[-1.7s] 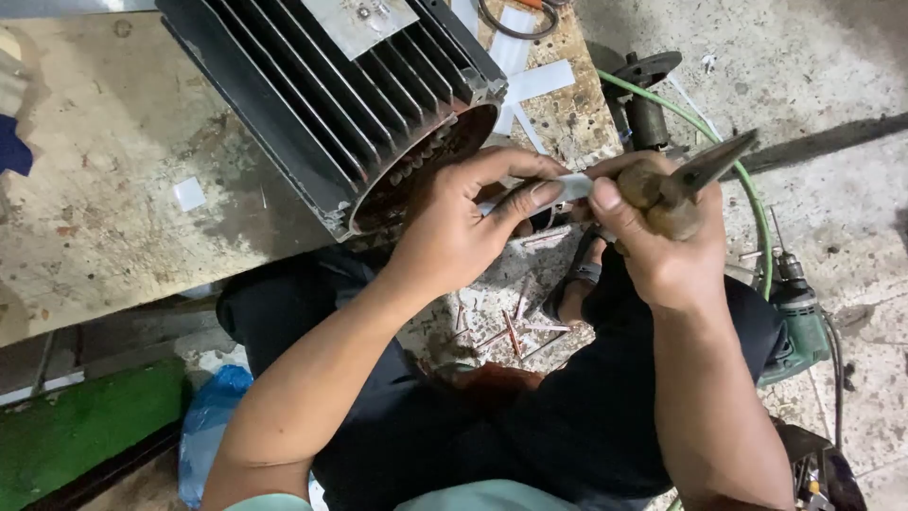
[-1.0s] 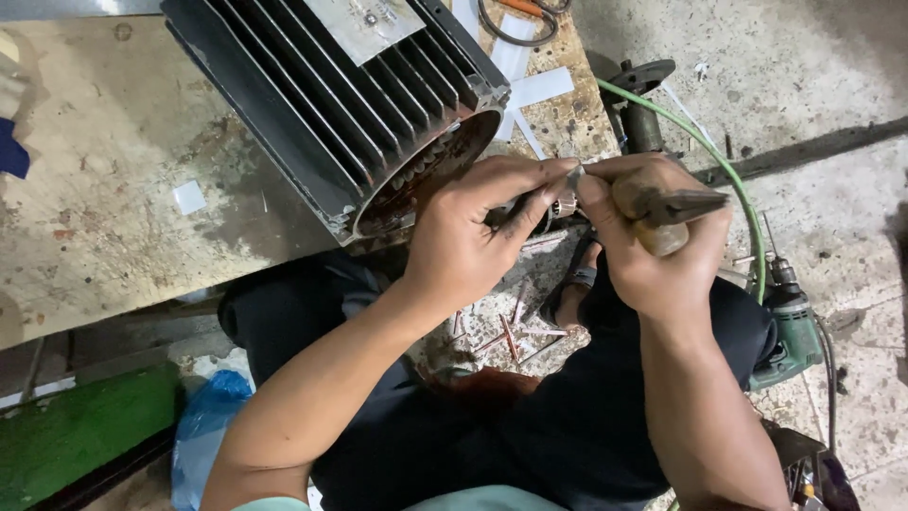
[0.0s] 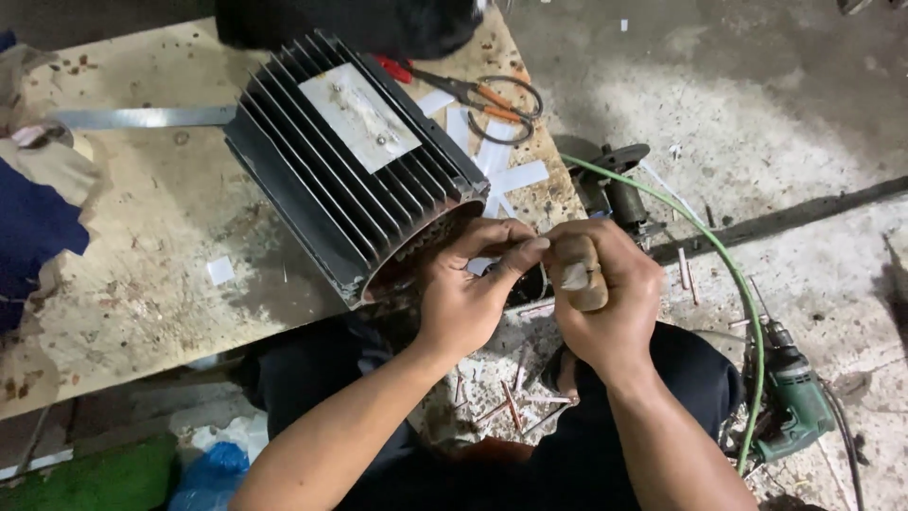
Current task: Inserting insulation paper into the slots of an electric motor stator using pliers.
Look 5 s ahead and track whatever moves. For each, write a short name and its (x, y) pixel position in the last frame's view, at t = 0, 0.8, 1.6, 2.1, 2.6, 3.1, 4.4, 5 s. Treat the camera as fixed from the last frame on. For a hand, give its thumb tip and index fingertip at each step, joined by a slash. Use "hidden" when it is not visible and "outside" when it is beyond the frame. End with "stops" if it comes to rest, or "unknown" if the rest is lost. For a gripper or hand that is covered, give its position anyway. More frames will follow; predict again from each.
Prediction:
yellow-handled needle-nose pliers: (579, 274) (558, 279) (559, 299) (558, 288) (552, 211) (532, 196) stops
white insulation paper strip: (508, 258) (485, 259) (482, 264) (487, 254) (509, 234) (496, 270) (517, 295) (545, 229)
left hand: (547, 249)/(534, 241) (522, 250)/(512, 265) (516, 257)/(517, 245) (517, 248)/(514, 232) (499, 236)/(504, 220) (497, 254)/(509, 242) (529, 266)/(532, 248) (505, 243)/(490, 239)
right hand: (562, 239)/(553, 261) (515, 247)/(519, 245) (539, 317)/(525, 276) (530, 285)/(531, 257) (545, 234)/(574, 175) (507, 278)/(514, 258) (543, 243)/(533, 238) (552, 237)/(561, 218)

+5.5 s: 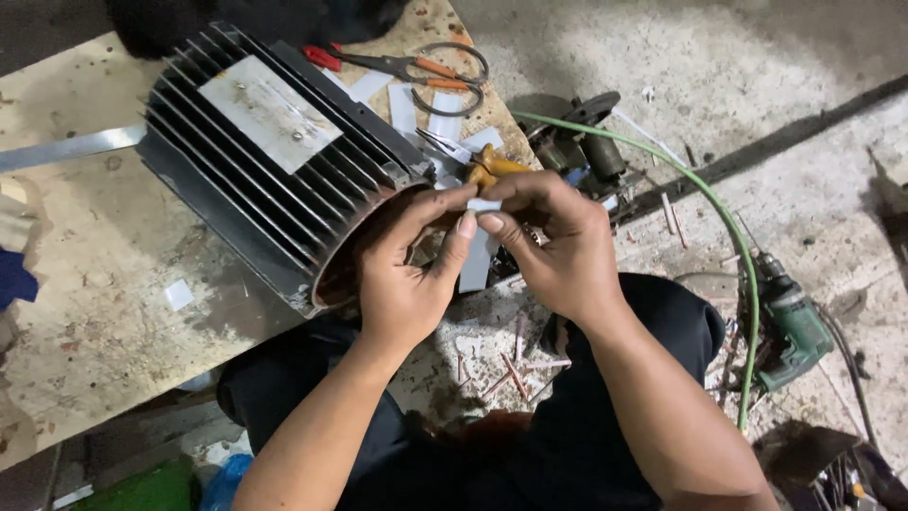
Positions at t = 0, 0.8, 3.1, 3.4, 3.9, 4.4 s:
black finned motor stator: (287, 163) (287, 163) (314, 178) (338, 176) stops
white insulation paper strip: (478, 244) (461, 284) (379, 262) (400, 239) hidden hidden
left hand: (476, 220)/(475, 192) (491, 239)/(475, 225) (148, 80)/(156, 93) (177, 96)/(192, 106) (177, 97)/(196, 118) (180, 97)/(178, 144)
right hand: (482, 215)/(487, 190) (482, 219)/(480, 209) (397, 274)/(391, 254) (410, 254)/(407, 237) (414, 241)/(414, 229) (410, 244)/(411, 230)

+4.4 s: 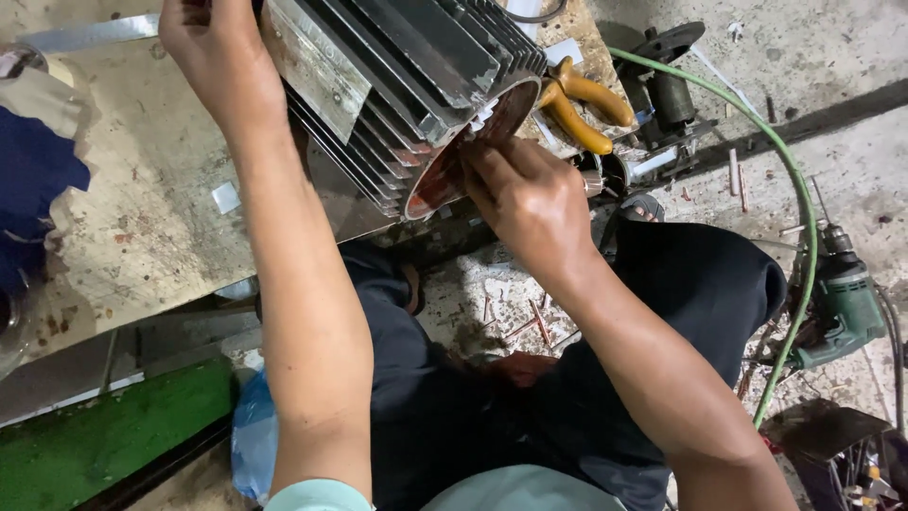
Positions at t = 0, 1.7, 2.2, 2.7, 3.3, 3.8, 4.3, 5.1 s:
yellow-handled needle-nose pliers: (563, 94) (563, 94) (563, 94) (563, 94) (563, 94) (563, 94) (563, 94) (730, 40)
black finned motor stator: (397, 82) hidden hidden (389, 91) (379, 85) (379, 86) (380, 64) (380, 64)
white insulation paper strip: hidden (470, 142) (482, 128) (484, 120) hidden hidden (472, 137) (472, 137)
white insulation paper strip: (560, 54) (560, 54) (560, 54) (560, 54) (560, 54) (560, 54) (560, 54) (571, 82)
right hand: (468, 165)/(472, 148) (461, 184)/(474, 151) (454, 172)/(468, 144) (454, 158)/(470, 150) (466, 146)/(476, 143) (466, 145)/(493, 136) (558, 100)/(599, 32) (735, 42)/outside

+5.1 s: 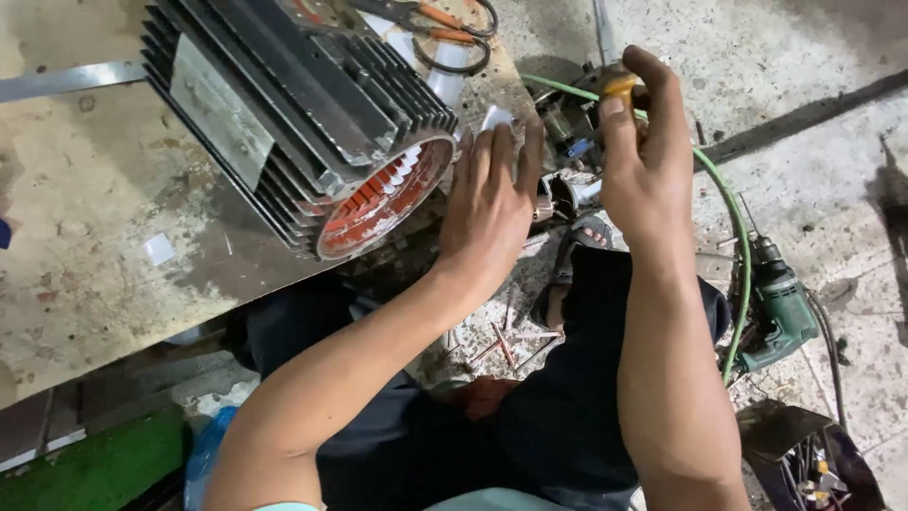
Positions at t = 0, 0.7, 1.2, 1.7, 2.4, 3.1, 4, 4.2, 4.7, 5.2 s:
yellow-handled needle-nose pliers: (617, 91) (586, 131) (569, 159) (594, 176) (584, 201) (563, 217) (534, 230) (561, 218) (544, 233) (540, 232)
white insulation paper strip: (495, 122) (487, 162) (501, 199) (487, 205) (497, 217) (500, 206) (469, 212) (452, 205) stops
left hand: (513, 207)/(530, 121) (459, 242)/(507, 176) (490, 197)/(513, 142) (479, 203)/(496, 187) (492, 209)/(502, 194) (496, 206)/(504, 190) (487, 196)/(491, 194) (483, 188)/(488, 185) (482, 197)/(482, 184) (484, 193)/(486, 177)
right hand: (615, 96)/(627, 53) (560, 153)/(578, 107) (517, 191)/(534, 172) (536, 186)/(536, 187) (514, 219)/(514, 214) (525, 184)/(533, 211) (511, 205)/(507, 209) (496, 205)/(509, 210) (514, 250)/(516, 205) (487, 237)/(511, 215)

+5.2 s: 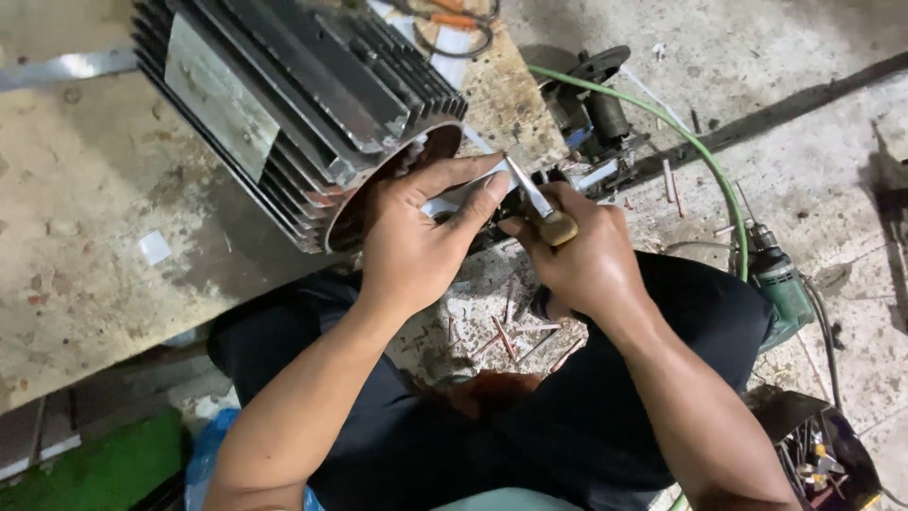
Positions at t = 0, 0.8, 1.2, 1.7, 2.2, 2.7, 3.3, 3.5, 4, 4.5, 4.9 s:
yellow-handled needle-nose pliers: (553, 224) (656, 173) (625, 195) (622, 202) (633, 208) (606, 212) (588, 219) (597, 215) (588, 219) (592, 229) (604, 223)
white insulation paper strip: (468, 196) (559, 205) (524, 234) (523, 217) (540, 224) (526, 208) (517, 199) (492, 204) (483, 203) stops
left hand: (503, 184)/(504, 167) (524, 214)/(507, 175) (522, 213)/(533, 189) (522, 217)/(535, 196) (520, 217)/(546, 207) (528, 206)/(548, 195) (535, 192)/(527, 180) (517, 180)/(517, 173) (516, 183)/(517, 174) (506, 183)/(510, 174) (515, 198)/(525, 187)
right hand: (500, 230)/(523, 207) (587, 178)/(601, 182) (560, 186)/(576, 190) (546, 200)/(541, 197) (553, 214)/(545, 208) (556, 179)/(554, 189) (543, 185)/(556, 223) (543, 176)/(561, 220) (535, 195)/(539, 187) (518, 205)/(539, 187) (525, 193)/(544, 190)

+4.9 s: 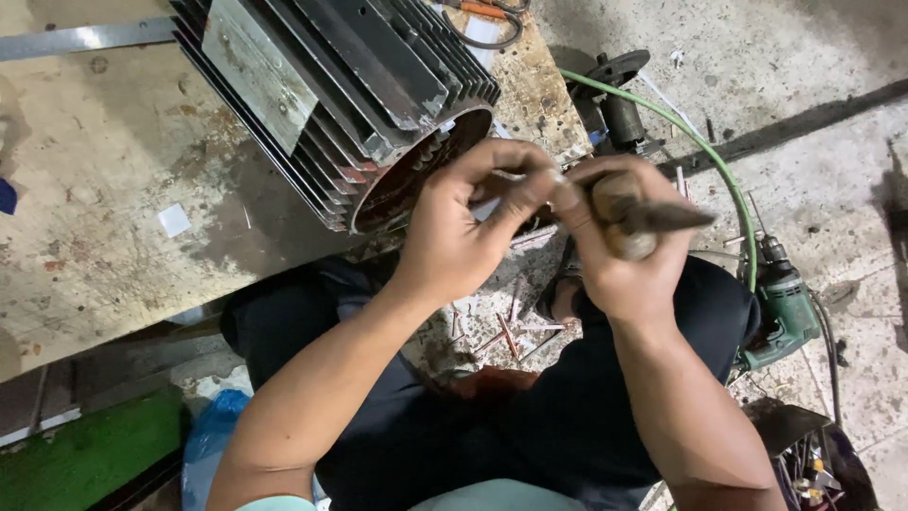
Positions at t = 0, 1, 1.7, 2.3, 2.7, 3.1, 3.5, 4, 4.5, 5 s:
yellow-handled needle-nose pliers: (629, 217) (584, 239) (582, 223) (532, 121) (521, 111) stops
white insulation paper strip: (508, 197) (506, 202) (511, 191) (543, 203) (537, 201) (545, 174) (528, 228) (527, 241) (525, 209) (534, 198)
left hand: (545, 185)/(553, 176) (530, 196)/(528, 179) (532, 181)/(535, 168) (526, 193)/(547, 167) (511, 183)/(534, 167) (544, 199)/(547, 165) (548, 197)/(542, 157) (544, 197)/(558, 172) (522, 181)/(525, 143) (520, 204)/(517, 174)
right hand: (550, 184)/(569, 181) (560, 264)/(550, 197) (543, 235)/(554, 183) (556, 148)/(528, 99) (543, 191)/(550, 181) (560, 170)/(570, 163) (560, 169)/(571, 154) (569, 162)/(547, 159) (547, 161)/(562, 151) (517, 213)/(527, 183)

